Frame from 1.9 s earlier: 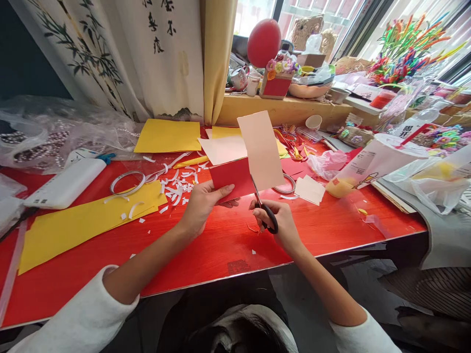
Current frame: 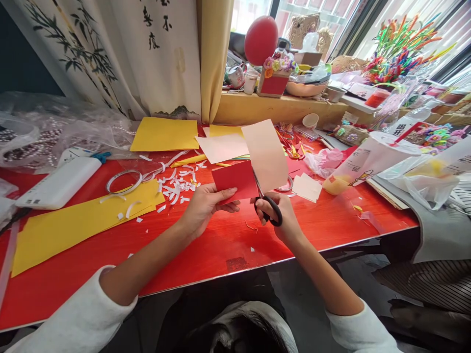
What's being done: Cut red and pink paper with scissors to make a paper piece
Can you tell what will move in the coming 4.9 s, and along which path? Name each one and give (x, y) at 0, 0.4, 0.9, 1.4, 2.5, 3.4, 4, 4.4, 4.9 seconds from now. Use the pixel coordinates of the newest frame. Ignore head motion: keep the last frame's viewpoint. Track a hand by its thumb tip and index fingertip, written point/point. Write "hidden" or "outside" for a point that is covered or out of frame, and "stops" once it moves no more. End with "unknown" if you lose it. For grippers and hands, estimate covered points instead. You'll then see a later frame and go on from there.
black-handled scissors: (264, 202) (264, 201) (267, 199) (271, 197) (241, 202) (249, 201) (242, 199) (238, 198) (240, 202)
red paper square: (235, 180) (235, 180) (235, 180) (238, 184) (229, 178) (232, 193) (227, 203) (221, 226) (221, 226)
pink paper strip: (265, 155) (264, 154) (264, 151) (265, 150) (179, 171) (179, 171) (179, 171) (191, 173) (220, 171)
left hand: (240, 191)/(238, 195) (240, 190)/(238, 193) (239, 189)/(238, 195) (243, 192)/(241, 194) (232, 184)/(229, 189) (235, 199)/(228, 202) (214, 175)/(216, 181) (182, 173)/(187, 171) (222, 171)/(225, 172)
right hand: (251, 200)/(254, 207) (252, 198)/(257, 208) (252, 198)/(260, 208) (259, 196)/(266, 207) (244, 201)/(240, 198) (314, 191)/(328, 190) (233, 201)/(245, 208) (231, 203)/(234, 193) (226, 182)/(232, 194)

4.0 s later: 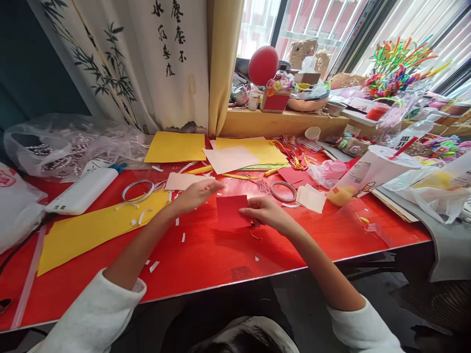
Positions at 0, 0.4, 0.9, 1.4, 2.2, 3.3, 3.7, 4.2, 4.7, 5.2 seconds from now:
red paper square: (233, 212) (226, 235) (226, 235) (226, 235) (226, 235) (226, 235) (226, 235) (226, 235) (226, 235) (224, 220)
pink paper strip: (184, 181) (199, 184) (226, 183) (202, 190) (188, 189) stops
left hand: (220, 186)/(222, 191) (191, 183)/(194, 181) (228, 183)/(231, 183) (192, 192)/(200, 186) (224, 236)/(220, 225) (220, 217)/(220, 221) (222, 217)/(221, 221) (221, 218)/(220, 221) (221, 219)/(221, 223) (223, 201)/(223, 206)
right hand: (238, 210)/(249, 217) (236, 213)/(239, 202) (231, 192)/(236, 204) (222, 273)/(218, 241) (255, 214)/(251, 218) (254, 216)/(252, 218) (257, 211)/(255, 215) (256, 215)/(253, 219) (261, 207)/(260, 211) (252, 215)/(248, 205)

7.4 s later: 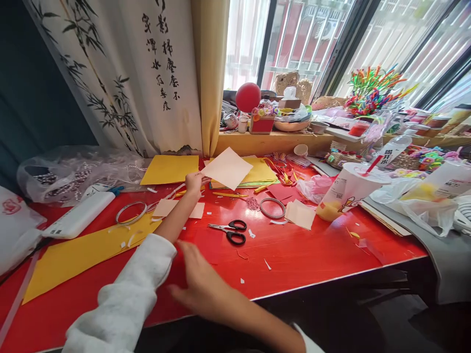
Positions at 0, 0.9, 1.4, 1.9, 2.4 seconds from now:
large pink paper sheet: (227, 168) (233, 148) (216, 172) (214, 160) (213, 160)
left hand: (205, 171)/(207, 171) (197, 159)/(199, 159) (190, 157)/(190, 151) (185, 139)/(185, 132) (193, 144)/(191, 139)
right hand: (164, 289)/(171, 244) outside/(137, 337) unknown

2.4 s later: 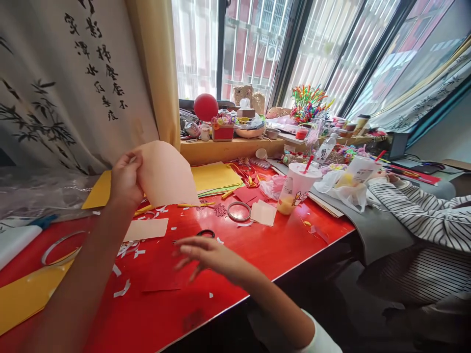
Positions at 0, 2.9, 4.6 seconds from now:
left hand: (144, 159)/(140, 154) (149, 180)/(153, 162) (153, 175)/(156, 166)

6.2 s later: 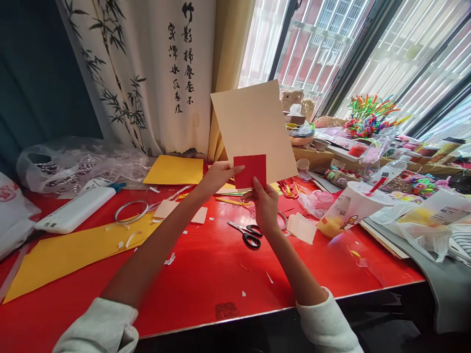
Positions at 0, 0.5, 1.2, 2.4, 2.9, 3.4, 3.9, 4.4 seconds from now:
large pink paper sheet: (254, 131) (258, 127) (256, 129) (263, 132) (267, 125) (258, 134) (258, 135) (261, 129)
left hand: (248, 165)/(247, 173) (250, 170)/(249, 172) (251, 173)/(249, 171) (251, 176)/(251, 173) (253, 174)/(254, 171) stops
right hand: (254, 179)/(250, 183) (256, 177)/(251, 189) (259, 178)/(255, 188) (257, 180)/(253, 185) (259, 179)/(253, 183) (265, 176)/(255, 183) (261, 177)/(254, 183) (260, 176)/(253, 182)

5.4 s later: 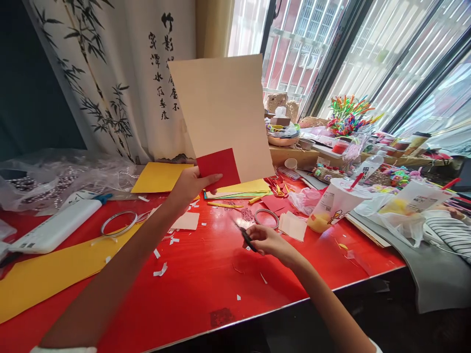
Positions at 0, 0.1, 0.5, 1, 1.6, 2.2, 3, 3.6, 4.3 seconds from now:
black-handled scissors: (245, 235) (259, 230) (251, 237) (256, 236) (257, 231) stops
red paper square: (219, 169) (214, 171) (218, 181) (216, 179) (226, 187) (226, 187) (226, 187) (230, 193) (229, 194)
large pink paper sheet: (223, 118) (219, 118) (227, 117) (221, 101) (237, 114) (241, 120) (238, 123) (247, 128) (242, 128)
left hand: (224, 176)/(221, 174) (219, 178)/(217, 176) (222, 187)/(214, 197) (223, 186)/(212, 199) (232, 194)/(222, 204) (231, 195)/(222, 203) (232, 196)/(221, 206) (235, 199)/(223, 212) (234, 200)/(225, 211)
right hand: (247, 243)/(247, 238) (253, 241)/(254, 233) (245, 250)/(247, 245) (243, 241)/(255, 250) (243, 232)/(253, 246) (242, 234)/(254, 249) (241, 235)/(256, 252) (246, 231)/(257, 252) (245, 229)/(257, 252)

